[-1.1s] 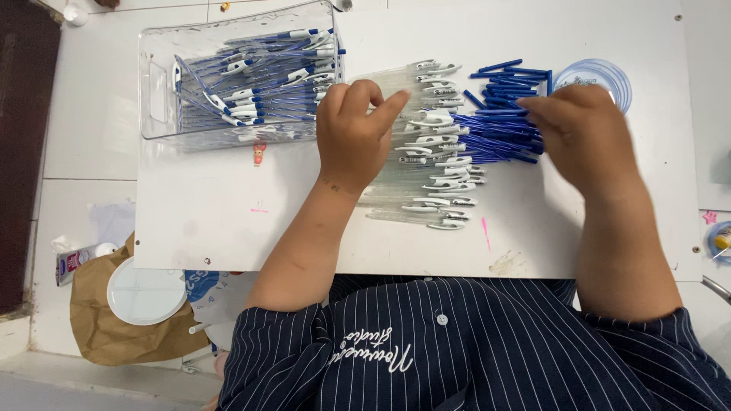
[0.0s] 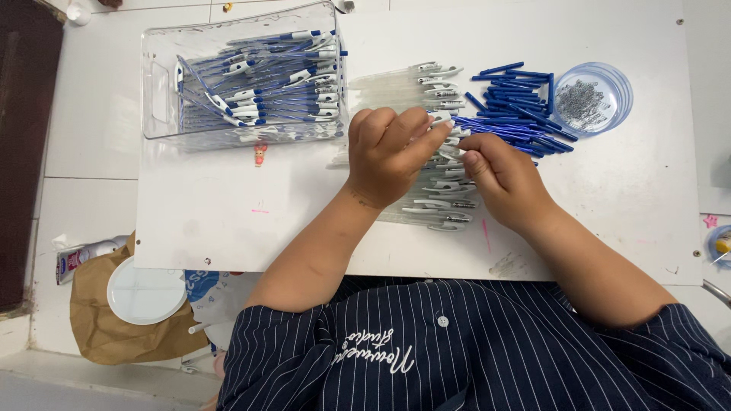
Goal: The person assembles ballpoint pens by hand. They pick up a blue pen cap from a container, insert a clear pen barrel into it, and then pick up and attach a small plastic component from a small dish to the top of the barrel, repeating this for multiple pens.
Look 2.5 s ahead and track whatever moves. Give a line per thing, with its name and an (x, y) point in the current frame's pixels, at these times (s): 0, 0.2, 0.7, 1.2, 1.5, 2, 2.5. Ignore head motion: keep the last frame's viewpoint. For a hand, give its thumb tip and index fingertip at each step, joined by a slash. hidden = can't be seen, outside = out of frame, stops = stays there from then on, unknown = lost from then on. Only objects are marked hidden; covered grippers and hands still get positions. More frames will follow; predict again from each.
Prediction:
left hand: (428, 117)/(443, 125) (413, 107)/(429, 114) (436, 123)/(414, 79) (338, 71)/(331, 60) (299, 75)/(287, 69) (309, 71)/(287, 131) (310, 83)/(284, 91)
right hand: (471, 150)/(457, 148) (475, 143)/(465, 134) (602, 84)/(584, 76) (617, 72)/(611, 75) (621, 73)/(620, 73) (592, 83)/(598, 97) (589, 80)/(646, 32)

